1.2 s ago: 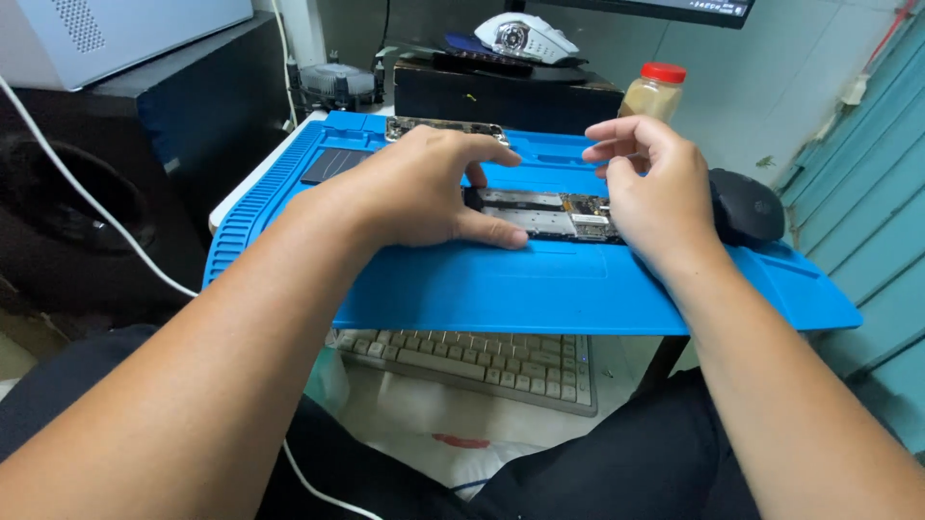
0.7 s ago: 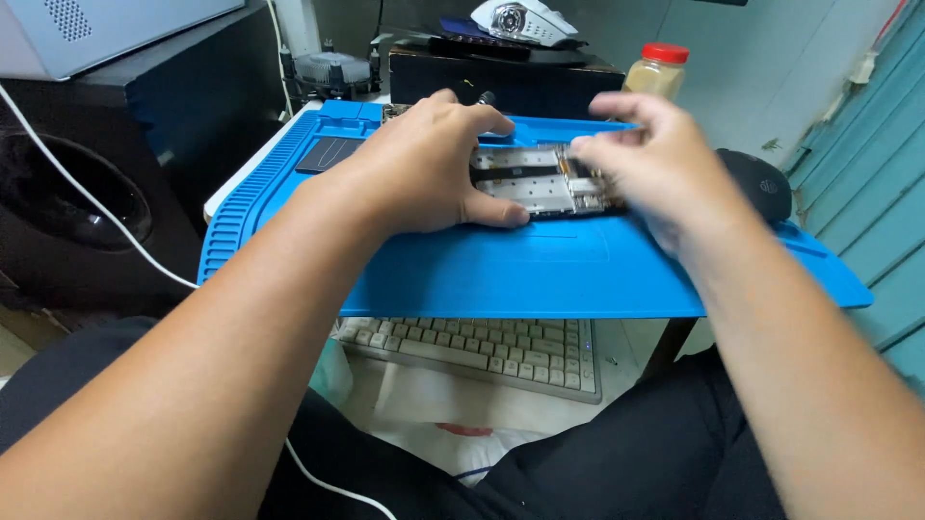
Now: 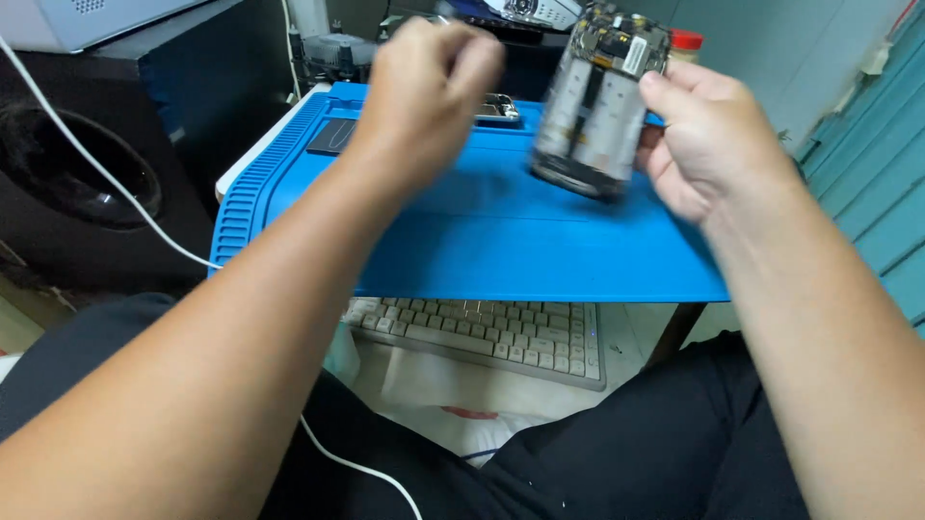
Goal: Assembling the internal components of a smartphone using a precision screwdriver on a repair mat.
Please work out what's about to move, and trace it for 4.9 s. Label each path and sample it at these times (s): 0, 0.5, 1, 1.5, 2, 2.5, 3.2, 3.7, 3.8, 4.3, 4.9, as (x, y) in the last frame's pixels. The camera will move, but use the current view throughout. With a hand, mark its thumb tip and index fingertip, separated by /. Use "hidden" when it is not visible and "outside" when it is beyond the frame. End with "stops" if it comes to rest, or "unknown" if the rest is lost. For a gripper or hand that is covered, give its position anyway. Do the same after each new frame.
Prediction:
opened smartphone chassis with exposed circuit board: (600, 101) (585, 197) (559, 181) stops
black precision screwdriver: (444, 36) (440, 78) (421, 67) (421, 69) (420, 74) (422, 72) (426, 71) (417, 42) (409, 47) (404, 47) (414, 46)
left hand: (491, 41)/(475, 94) (447, 59)/(474, 2) (436, 78)/(420, 4) (436, 82)/outside (433, 84)/outside (434, 83)/outside (436, 84)/outside (436, 59)/outside (425, 49)/outside (423, 45)/outside (432, 47)/outside
right hand: (645, 84)/(631, 68) (561, 132)/(558, 137) (527, 200)/(495, 150) (482, 228)/(481, 193) (478, 216)/(482, 225) (464, 216)/(462, 183) (400, 396)/(442, 377) (519, 194)/(536, 145) (497, 186)/(497, 155) (428, 228)/(440, 229) (495, 455)/(506, 441)

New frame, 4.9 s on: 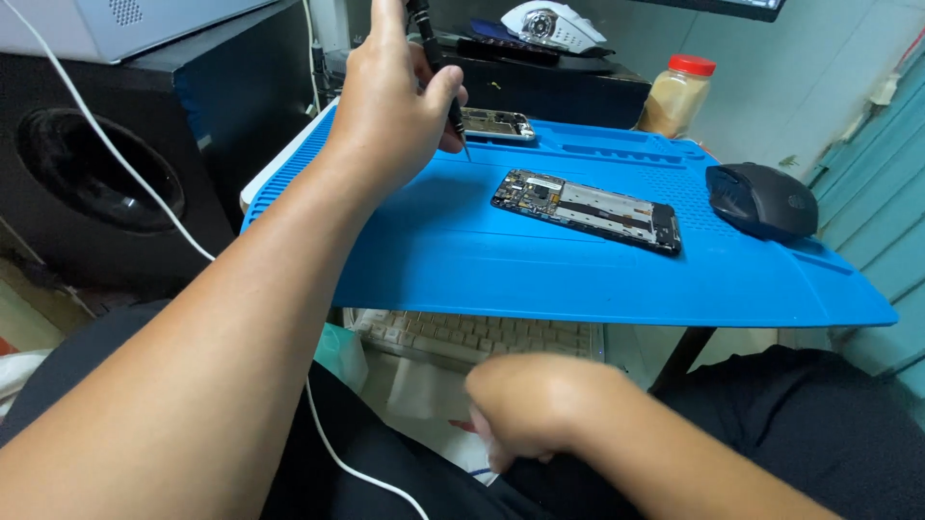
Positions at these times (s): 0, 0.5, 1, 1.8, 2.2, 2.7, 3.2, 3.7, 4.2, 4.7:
opened smartphone chassis with exposed circuit board: (587, 211) (587, 211) (581, 205) (565, 206) stops
black precision screwdriver: (437, 66) (434, 66) (447, 66) (484, 87) (502, 87) (504, 93) (496, 91) (499, 88) (463, 58) (429, 57)
left hand: (455, 69)/(430, 6) (450, 67)/(426, 19) (464, 61)/(439, 28) (501, 89)/(489, 8) (515, 94)/(511, 4) (498, 89)/(525, 1) (495, 94)/(506, 2) (499, 99)/(509, 2) (483, 78)/(453, 33) (451, 66)/(428, 51)
right hand: (502, 472)/(513, 458) (566, 192)/(579, 149) (545, 220)/(550, 141) (522, 221)/(510, 184) stops

